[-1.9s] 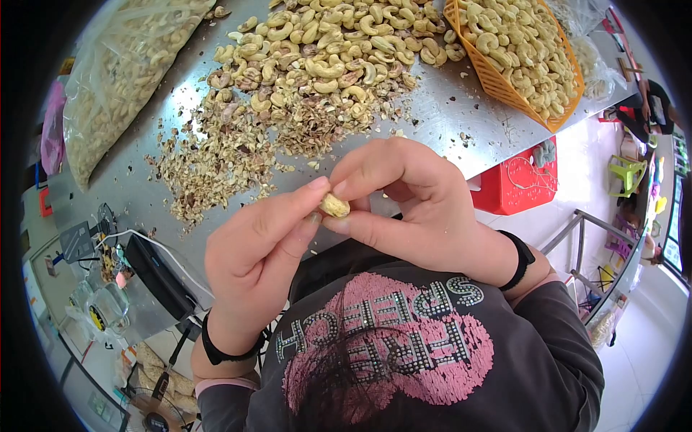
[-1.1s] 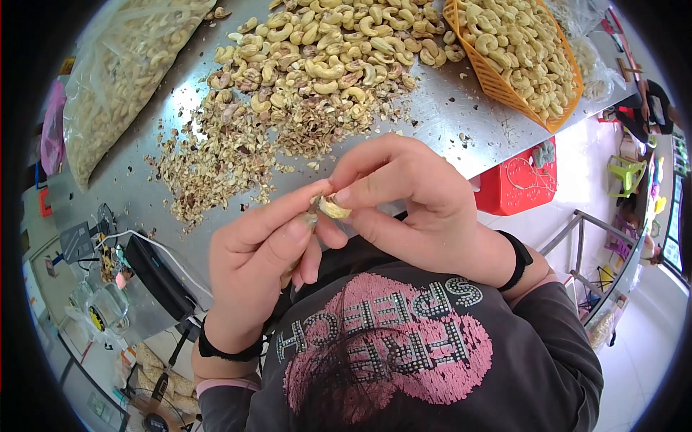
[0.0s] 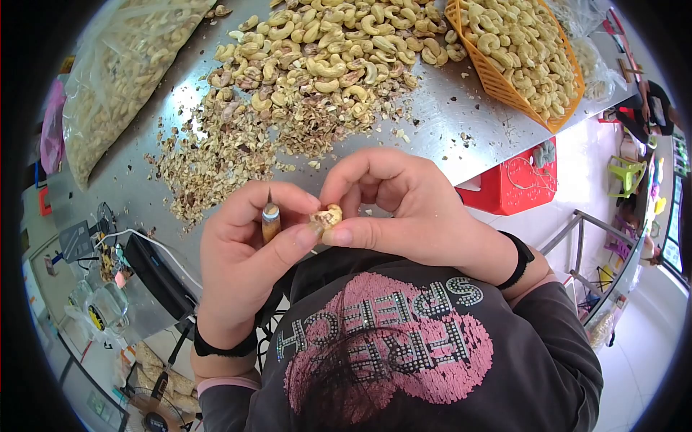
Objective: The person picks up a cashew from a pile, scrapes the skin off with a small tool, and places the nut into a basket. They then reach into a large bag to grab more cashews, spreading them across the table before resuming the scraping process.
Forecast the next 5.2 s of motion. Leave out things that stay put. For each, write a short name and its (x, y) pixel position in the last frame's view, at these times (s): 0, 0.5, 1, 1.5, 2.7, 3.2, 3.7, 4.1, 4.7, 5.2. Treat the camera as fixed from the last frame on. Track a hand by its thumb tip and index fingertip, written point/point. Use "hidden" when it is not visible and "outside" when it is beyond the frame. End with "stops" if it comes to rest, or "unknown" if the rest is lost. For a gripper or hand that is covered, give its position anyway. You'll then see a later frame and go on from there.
pale cashew nut: (328, 217) (341, 202) (341, 202) (333, 207) (331, 212) (329, 218) stops
small wooden-handled scraping knife: (270, 220) (312, 227) (304, 227) hidden (303, 228) (303, 230) (303, 232) (307, 222) (288, 222) (273, 223)
left hand: (304, 230)/(305, 201) (314, 236)/(319, 180) (311, 238)/(315, 188) (305, 228)/(318, 189) (307, 238)/(314, 196) (306, 232)/(321, 201) (309, 246)/(320, 197) (302, 229)/(316, 192) (303, 231)/(317, 201) (301, 223)/(304, 193)
right hand: (335, 235)/(331, 203) (341, 228)/(354, 194) (344, 228)/(356, 184) (338, 229)/(351, 186) (340, 232)/(336, 181) (336, 237)/(325, 186) (338, 236)/(326, 178) (337, 236)/(328, 180) (340, 235)/(332, 186) (336, 232)/(324, 182)

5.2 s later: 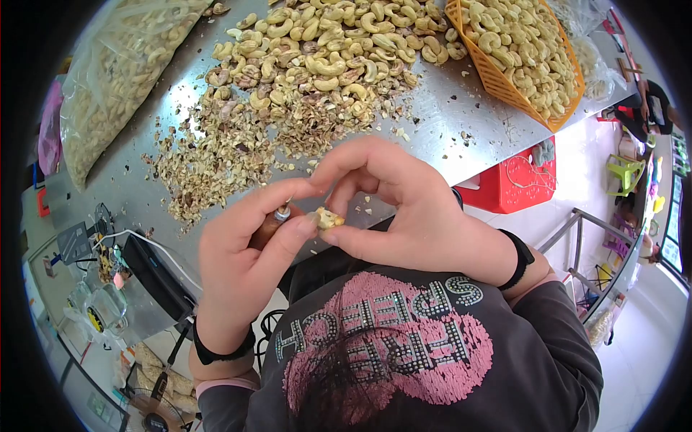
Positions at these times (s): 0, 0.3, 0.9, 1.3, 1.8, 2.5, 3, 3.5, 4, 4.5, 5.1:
pale cashew nut: (328, 218) (325, 216) (329, 218) (331, 215) (330, 217) (332, 222) (322, 205) (328, 203) (335, 204) (334, 199) (336, 207)
small wooden-handled scraping knife: (272, 224) (270, 226) (300, 234) (301, 224) (304, 239) (306, 232) (303, 211) (296, 214) (300, 210) (304, 205) (321, 214)
left hand: (301, 224)/(304, 193) (305, 227)/(303, 204) (299, 243)/(307, 180) (301, 235)/(302, 173) (307, 250)/(308, 173) (307, 243)/(322, 198) (302, 224)/(313, 179) (306, 220)/(308, 177) (309, 216)/(329, 182) (303, 219)/(312, 177) (305, 225)/(321, 182)
right hand: (337, 233)/(324, 182) (335, 234)/(323, 189) (346, 211)/(332, 195) (344, 236)/(313, 194) (344, 246)/(329, 192) (342, 242)/(325, 169) (335, 230)/(329, 174) (335, 224)/(334, 194) (335, 220)/(344, 194) (338, 221)/(343, 190) (339, 233)/(341, 193)

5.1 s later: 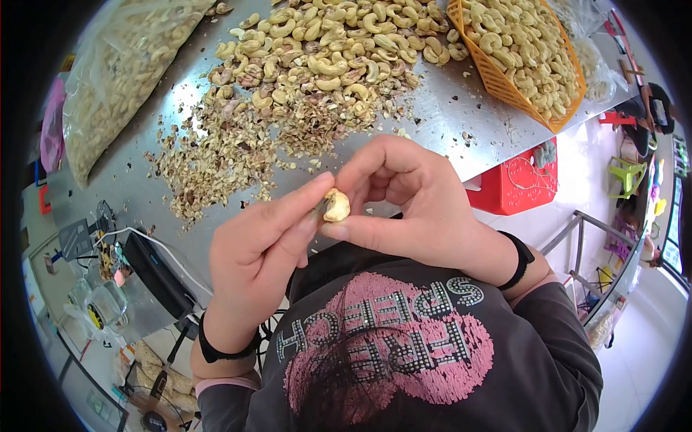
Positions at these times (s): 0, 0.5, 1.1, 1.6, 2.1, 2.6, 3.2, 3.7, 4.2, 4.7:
pale cashew nut: (336, 205) (336, 205) (331, 216) (332, 193) (335, 198) (345, 196) (345, 235) (346, 219) (340, 204) (336, 209)
small wooden-handled scraping knife: (321, 212) (314, 220) (309, 218) (306, 216) (303, 207) (313, 225) (320, 253) (321, 229) (309, 218) (321, 209)
left hand: (305, 222)/(321, 180) (309, 233)/(323, 183) (294, 227)/(312, 189) (305, 224)/(309, 171) (296, 216)/(313, 183) (313, 234)/(318, 175) (324, 263)/(330, 184) (323, 240)/(330, 192) (309, 226)/(318, 179) (308, 223)/(322, 184)
right hand: (339, 231)/(342, 191) (341, 230)/(341, 195) (340, 236)/(340, 211) (345, 210)/(329, 189) (350, 204)/(335, 200) (356, 185)/(340, 204) (353, 210)/(345, 244) (353, 198)/(341, 233) (352, 187)/(335, 221) (346, 199)/(334, 218)

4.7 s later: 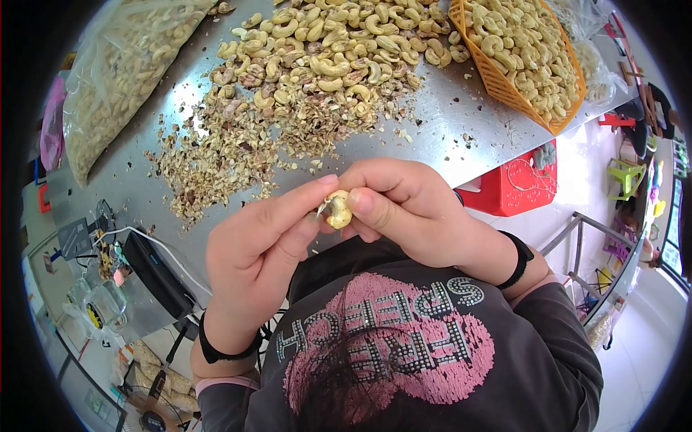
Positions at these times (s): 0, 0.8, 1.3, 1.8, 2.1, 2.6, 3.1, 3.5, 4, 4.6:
pale cashew nut: (338, 210) (340, 210) (348, 222) (341, 202) (343, 200) (343, 194) (349, 195) (346, 192) (344, 203) (343, 203)
small wooden-handled scraping knife: (323, 210) (318, 206) (329, 224) (318, 201) (317, 212) (313, 212) (325, 222) (321, 216) stops
left hand: (311, 223)/(325, 185) (306, 222)/(319, 182) (317, 235)/(338, 195) (312, 220)/(327, 180) (314, 222)/(325, 178) (312, 222)/(320, 178) (329, 233)/(330, 182) (323, 228)/(322, 178) (318, 227)/(329, 185) (321, 225)/(330, 183)
right hand: (349, 200)/(337, 219) (351, 206)/(336, 206) (357, 217)/(340, 217) (350, 213)/(341, 212) (349, 213)/(353, 202) (361, 197)/(347, 173) (361, 190)/(350, 182) (357, 194)/(344, 178) (351, 207)/(344, 188) (351, 207)/(348, 190)

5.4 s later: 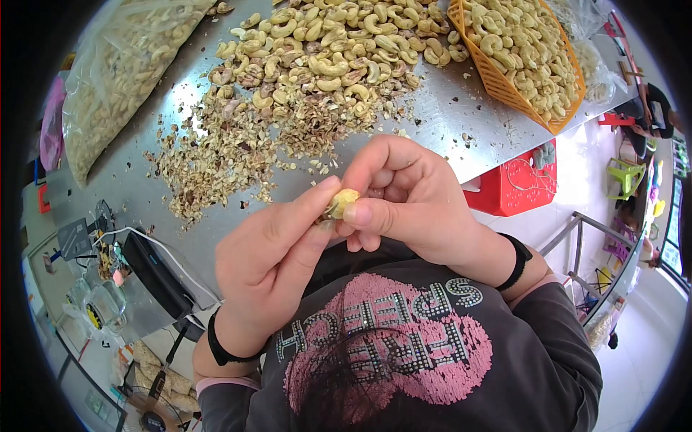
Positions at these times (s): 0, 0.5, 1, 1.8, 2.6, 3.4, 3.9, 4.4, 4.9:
pale cashew nut: (343, 203) (342, 192) (340, 196) (345, 197) (346, 196) (383, 174) hidden hidden hidden
small wooden-handled scraping knife: (325, 218) (319, 225) (321, 205) hidden (305, 208) (313, 205) (288, 211) (221, 171) (156, 131)
left hand: (319, 230)/(329, 183) (322, 234)/(320, 177) (311, 221)/(326, 175) (314, 222)/(323, 177) (315, 219)/(321, 172) (323, 213)/(332, 175) (310, 209)/(316, 171) (231, 172)/(242, 141) (170, 122)/(180, 117)
right hand: (352, 208)/(350, 192) (361, 187)/(349, 189) (355, 192)/(342, 187) (364, 189)/(341, 180) (361, 182)/(349, 185) (398, 157)/(393, 161) (572, 62)/(546, 58) (527, 77)/(513, 74) (495, 99)/(484, 99)

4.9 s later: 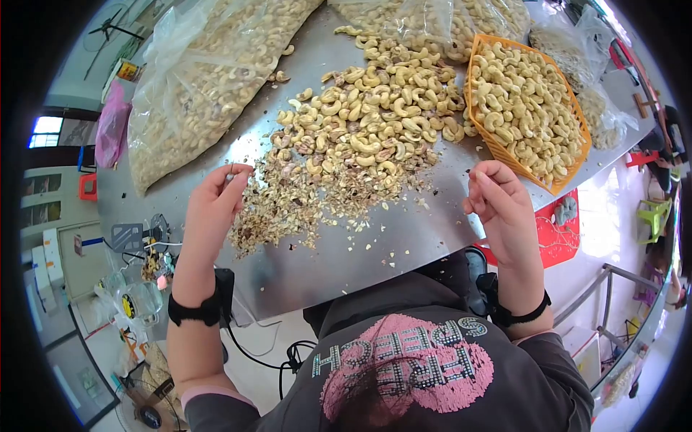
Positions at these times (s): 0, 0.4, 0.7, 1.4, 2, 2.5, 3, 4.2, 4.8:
small wooden-handled scraping knife: (229, 178) (252, 139) (265, 139) (274, 168) (296, 169) (321, 257) (360, 236) (372, 267) (362, 248)
cashew nut with dark spot: hidden hidden hidden hidden (315, 164) (357, 219) (383, 253) (392, 267) (387, 266)
left hand: (242, 175)/(249, 170) (271, 143)/(266, 136) (283, 144)/(270, 136) (296, 173)/(283, 169) (314, 173)/(306, 164) (348, 204)/(363, 223) (371, 237)/(385, 246) (369, 275)/(386, 242) (355, 262)/(370, 235)
right hand: (484, 176)/(477, 175) (488, 182)/(482, 181) (486, 185)/(479, 184) (469, 190)/(464, 189) (464, 195)/(458, 194) (393, 242)/(389, 213) (387, 261)/(389, 232) (399, 268)/(395, 253) (392, 268)/(391, 255)

